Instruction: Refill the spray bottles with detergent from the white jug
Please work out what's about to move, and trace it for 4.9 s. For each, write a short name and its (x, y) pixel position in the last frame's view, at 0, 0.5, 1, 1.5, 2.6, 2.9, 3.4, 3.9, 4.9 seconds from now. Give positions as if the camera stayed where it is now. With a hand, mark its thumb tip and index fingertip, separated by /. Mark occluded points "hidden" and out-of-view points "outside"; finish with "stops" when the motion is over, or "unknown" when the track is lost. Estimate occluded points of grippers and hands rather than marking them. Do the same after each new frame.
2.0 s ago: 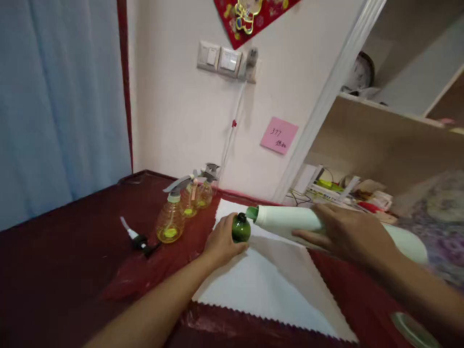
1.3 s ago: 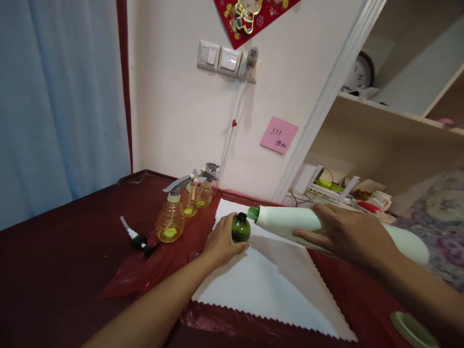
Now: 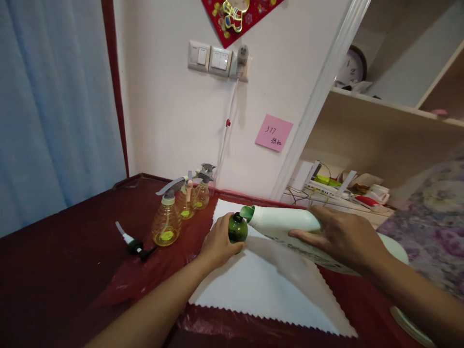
white detergent jug: (326, 239) (328, 233) (332, 228) (334, 226) (333, 226) (334, 226) (335, 225) (334, 224) (292, 222)
right hand: (293, 229)/(307, 217) (291, 228)/(308, 218) (291, 228)/(308, 217) (292, 226)/(310, 217) (291, 228)/(313, 218) (293, 227)/(313, 219) (293, 227)/(313, 218) (292, 227)/(313, 218) (304, 204)/(309, 207)

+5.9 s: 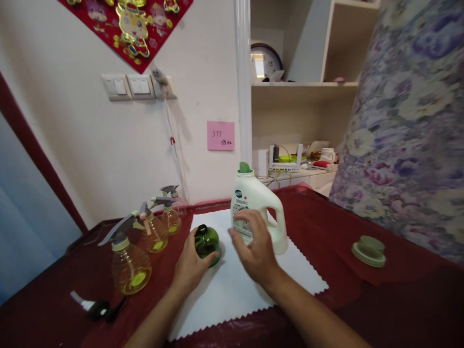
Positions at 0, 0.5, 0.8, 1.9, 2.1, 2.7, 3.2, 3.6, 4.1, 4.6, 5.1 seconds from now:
round dark green bottle: (207, 245) (205, 247) (216, 253) (219, 262) (220, 262) (219, 263) (219, 262) stops
black pump head with tube: (99, 309) (99, 309) (99, 309) (99, 309) (99, 309) (100, 316) (73, 318) (155, 243) (193, 208) (216, 236) (215, 235)
left hand: (214, 249)/(199, 228) (213, 249)/(195, 228) (223, 259)/(206, 233) (212, 268)/(200, 280) (182, 282)/(174, 303) (73, 336)/(111, 302) (69, 333)/(83, 302) (158, 253)/(160, 232) (200, 213)/(198, 204) (221, 241)/(219, 233) (218, 246)/(214, 230)
right hand: (236, 230)/(236, 220) (227, 259)/(224, 248) (220, 279)/(222, 235) (218, 280)/(219, 240) (218, 280)/(220, 239) (218, 281)/(220, 239) (218, 280)/(220, 238) stops

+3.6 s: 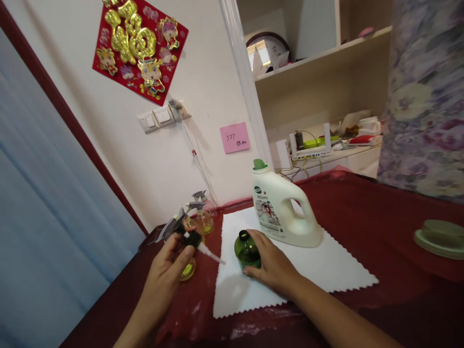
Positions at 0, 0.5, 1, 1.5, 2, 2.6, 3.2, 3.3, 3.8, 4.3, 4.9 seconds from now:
black pump head with tube: (190, 237) (215, 207) (241, 230) (241, 229) stops
left hand: (192, 244)/(193, 228) (221, 210)/(219, 203) (245, 234)/(244, 227) (244, 238)/(239, 225) (248, 232)/(243, 227) (245, 234)/(242, 225) (246, 232)/(245, 227) (246, 233)/(244, 227) (246, 235)/(242, 229) stops

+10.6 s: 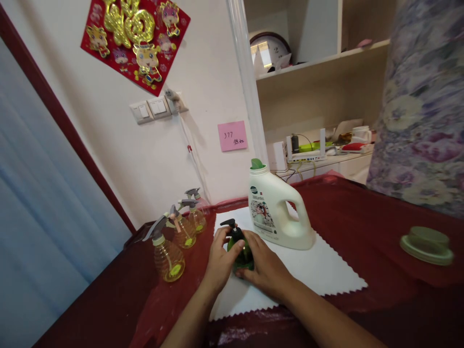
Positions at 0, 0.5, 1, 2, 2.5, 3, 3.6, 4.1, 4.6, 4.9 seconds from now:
round dark green bottle: (242, 254) (243, 254) (241, 254) (314, 180) (303, 188) (304, 188) (291, 192) stops
black pump head with tube: (233, 229) (234, 228) (234, 229) (319, 155) (304, 172) (302, 174) (292, 181) stops
yellow spray bottle with grey trigger: (168, 257) (168, 257) (168, 257) (168, 257) (168, 257) (168, 257) (168, 257) (167, 254) (179, 249) (179, 248)
left hand: (241, 240)/(236, 227) (239, 235)/(238, 229) (222, 230)/(223, 224) (219, 234)/(220, 232) unknown
right hand: (240, 272)/(238, 232) (240, 273)/(238, 231) (241, 273)/(236, 233) (305, 183)/(319, 162) (296, 189)/(305, 177) (297, 190)/(310, 177) (296, 188)/(297, 176) (243, 275)/(238, 267) (244, 284)/(240, 279) (243, 285)/(239, 280)

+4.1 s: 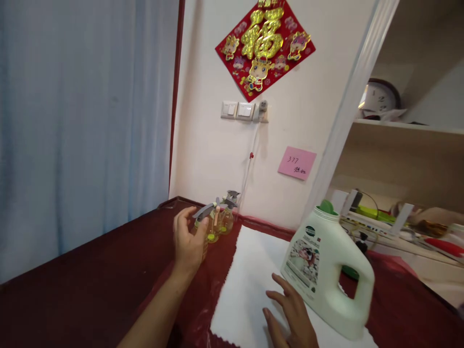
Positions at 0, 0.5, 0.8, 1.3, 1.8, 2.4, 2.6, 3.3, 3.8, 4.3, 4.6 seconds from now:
yellow spray bottle with grey trigger: (199, 235) (201, 234) (201, 233) (213, 233) (251, 271) (259, 284) stops
left hand: (205, 219)/(197, 210) (210, 245)/(198, 224) (208, 243)/(199, 229) (224, 237)/(211, 222) (262, 291)/(256, 257) (274, 315)/(264, 270) (274, 315)/(265, 272) (271, 309)/(265, 272) stops
right hand: (271, 309)/(268, 297) (269, 320)/(265, 310) (270, 321)/(265, 311) (269, 321)/(264, 310) (273, 319)/(278, 289) (271, 319)/(268, 305) (272, 316)/(269, 301) (274, 314)/(269, 297) stops

